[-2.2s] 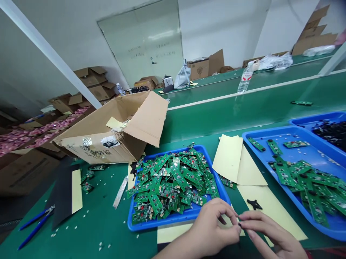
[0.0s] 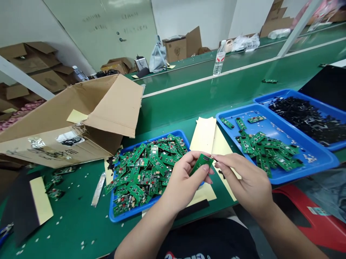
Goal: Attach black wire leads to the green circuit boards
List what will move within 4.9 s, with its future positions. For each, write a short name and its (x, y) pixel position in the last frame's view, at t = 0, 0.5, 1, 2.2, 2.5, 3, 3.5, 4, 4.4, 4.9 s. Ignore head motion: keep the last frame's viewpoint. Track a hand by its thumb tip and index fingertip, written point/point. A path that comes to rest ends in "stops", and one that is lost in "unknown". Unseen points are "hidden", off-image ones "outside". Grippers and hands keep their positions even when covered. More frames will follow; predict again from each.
green circuit board: (201, 165) (202, 173) (211, 169) (214, 175) (210, 172) (208, 180) (208, 186) (210, 175) (207, 177) (207, 183)
thin black strip: (212, 158) (215, 159) (216, 161) (214, 160) (215, 163) (229, 172) (214, 173) (230, 189) (217, 181) (214, 189)
left hand: (213, 165)/(212, 158) (214, 174)/(215, 161) (212, 166)/(216, 156) (213, 165)/(217, 158) (212, 169)/(216, 161) (209, 174)/(215, 166) (218, 179)/(225, 176) (218, 185)/(218, 170) (215, 183)/(213, 177) (219, 196)/(211, 183)
right hand: (219, 164)/(209, 161) (219, 160)/(211, 159) (220, 171)/(217, 172) (219, 165)/(216, 164) (220, 164)/(216, 162) (223, 170)/(219, 176) (223, 173)/(214, 172) (242, 165)/(221, 177) (219, 187)/(223, 188) (217, 195)/(221, 192)

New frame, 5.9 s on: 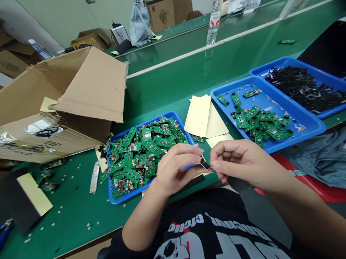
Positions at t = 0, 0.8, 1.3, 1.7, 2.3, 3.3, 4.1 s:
green circuit board: (201, 161) (197, 158) (201, 157) (199, 150) (201, 153) (205, 159) (205, 160)
thin black strip: (206, 165) (204, 148) (204, 150) (212, 151) (209, 155) (209, 159) (206, 151)
left hand: (209, 174)/(205, 163) (196, 148)/(205, 143) (204, 153)/(217, 151) (204, 158)/(209, 140) (205, 157)/(206, 148) (212, 172)/(212, 151) (204, 155)/(211, 148)
right hand: (208, 169)/(213, 171) (212, 152)/(206, 154) (212, 152)/(199, 150) (223, 140)/(215, 154) (212, 161)/(216, 177) (210, 166)/(217, 176) (212, 153)/(218, 163)

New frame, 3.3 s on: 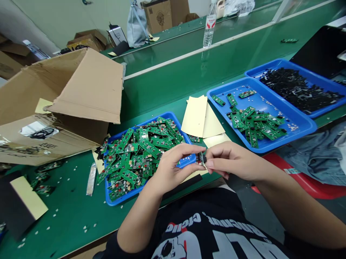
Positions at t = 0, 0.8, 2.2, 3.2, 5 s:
green circuit board: (201, 159) (201, 160) (251, 129) stops
thin black strip: (204, 158) (202, 150) hidden hidden hidden
left hand: (207, 171)/(207, 150) (200, 155)/(207, 147) (211, 141)/(213, 138) (218, 158)/(217, 148) (139, 218)/(140, 217)
right hand: (205, 165)/(213, 175) (207, 153)/(214, 163) (223, 157)/(219, 145) (221, 157)/(217, 146) unknown

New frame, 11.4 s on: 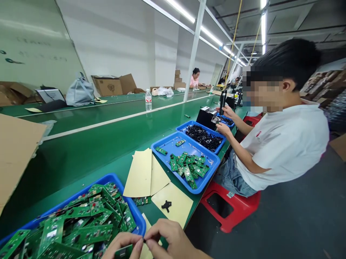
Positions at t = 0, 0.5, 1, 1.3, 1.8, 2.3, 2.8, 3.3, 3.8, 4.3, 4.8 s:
green circuit board: hidden hidden hidden (138, 247) (141, 249) (142, 256) (140, 253) outside (135, 252) (130, 241) (138, 239)
thin black strip: (144, 240) (144, 244) (160, 227) (158, 221) (148, 225) (145, 223) (146, 227) (145, 244) (158, 218) (159, 233) (147, 206)
right hand: (146, 246)/(139, 245) (145, 252)/(143, 228) (168, 228)/(167, 234) (169, 223)/(166, 228) (153, 230)/(149, 241) (154, 230)/(148, 235) (157, 225)/(150, 229) (156, 248)/outside (165, 231)/(157, 189) (161, 234)/(146, 220) (154, 228)/(154, 232)

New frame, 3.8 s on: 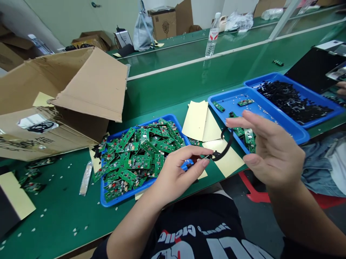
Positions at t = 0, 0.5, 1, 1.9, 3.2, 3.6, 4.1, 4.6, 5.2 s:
green circuit board: (201, 160) (199, 152) (204, 154) hidden (209, 150) (215, 158) hidden hidden (205, 167)
thin black strip: (227, 147) (227, 157) (213, 136) (219, 145) (231, 153) (231, 150) (214, 130) (228, 128) (216, 154)
left hand: (209, 161)/(213, 154) (209, 159)/(209, 143) (213, 163)/(213, 152) (203, 160)/(216, 161) (217, 162)/(224, 135) (212, 153)/(221, 136) unknown
right hand: (240, 157)/(247, 116) (230, 158)/(220, 142) (216, 153)/(215, 156) (221, 152)/(221, 159) (214, 152)/(216, 158) (219, 147)/(217, 155) (189, 148)/(197, 145) (211, 146)/(210, 149) (223, 150)/(220, 157)

